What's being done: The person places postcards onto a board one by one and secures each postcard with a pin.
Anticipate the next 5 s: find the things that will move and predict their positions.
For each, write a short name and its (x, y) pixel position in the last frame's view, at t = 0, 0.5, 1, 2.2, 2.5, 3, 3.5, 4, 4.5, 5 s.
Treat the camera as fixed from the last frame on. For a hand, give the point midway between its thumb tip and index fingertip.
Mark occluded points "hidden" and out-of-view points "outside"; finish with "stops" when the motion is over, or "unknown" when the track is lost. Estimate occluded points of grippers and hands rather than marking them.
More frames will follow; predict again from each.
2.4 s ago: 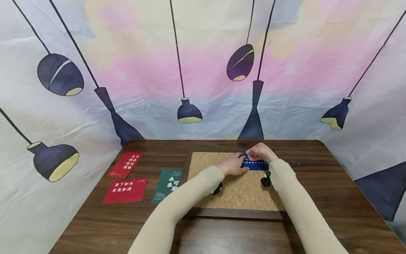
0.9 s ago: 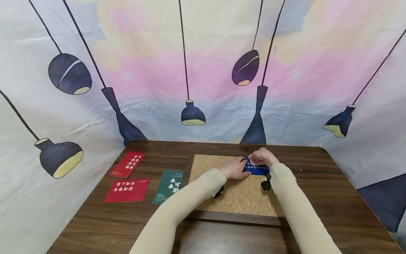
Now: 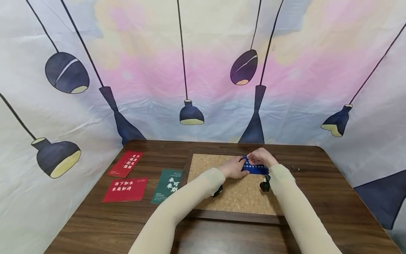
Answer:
right hand: (244, 157) (244, 157) (244, 156) (254, 153) (256, 154) (259, 156) (262, 158) (268, 160) (268, 164) (269, 165)

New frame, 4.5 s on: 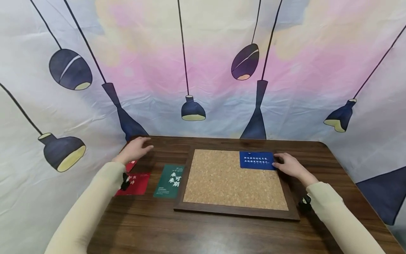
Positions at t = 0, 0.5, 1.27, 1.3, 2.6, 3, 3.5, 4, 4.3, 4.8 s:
red portrait postcard with vertical white text: (130, 166) (130, 166) (130, 159) (131, 159) (132, 158) (132, 160) (130, 158) (130, 151) (140, 148) (162, 140)
left hand: (146, 143) (126, 146) (120, 156) (120, 156) (120, 161) (117, 162) (113, 159) (115, 151) (125, 148) (146, 140)

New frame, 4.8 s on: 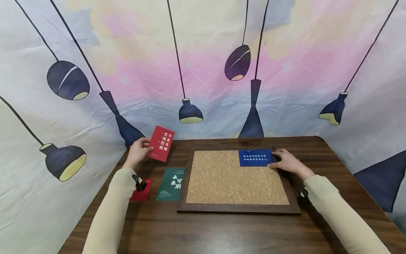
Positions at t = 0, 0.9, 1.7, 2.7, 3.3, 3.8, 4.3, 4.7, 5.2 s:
red portrait postcard with vertical white text: (161, 143) (200, 135) (226, 139) (238, 160) (235, 163) (234, 168) (243, 177) (251, 179) (262, 183)
left hand: (146, 144) (187, 135) (212, 140) (224, 160) (221, 166) (221, 173) (230, 180) (237, 176) (249, 180)

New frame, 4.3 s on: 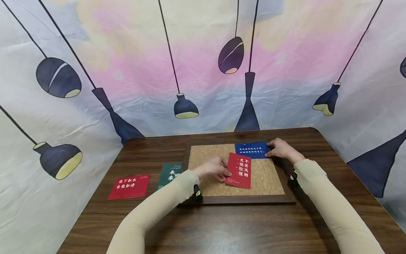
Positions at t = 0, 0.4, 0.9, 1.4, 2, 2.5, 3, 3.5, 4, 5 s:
red portrait postcard with vertical white text: (239, 171) (247, 172) (257, 176) (264, 176) stops
left hand: (226, 173) (233, 170) (244, 173) (253, 176) (253, 175) (247, 164) (257, 171) (258, 173) stops
right hand: (263, 150) (262, 149) (263, 150) (262, 149) (262, 149) (262, 150) (262, 150) (262, 150) (262, 150) (280, 130)

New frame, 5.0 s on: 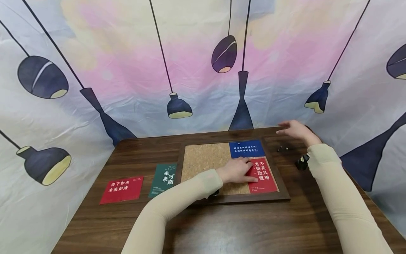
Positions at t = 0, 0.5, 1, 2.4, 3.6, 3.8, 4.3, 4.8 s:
right hand: (273, 128) (284, 131) (286, 140) (282, 150) stops

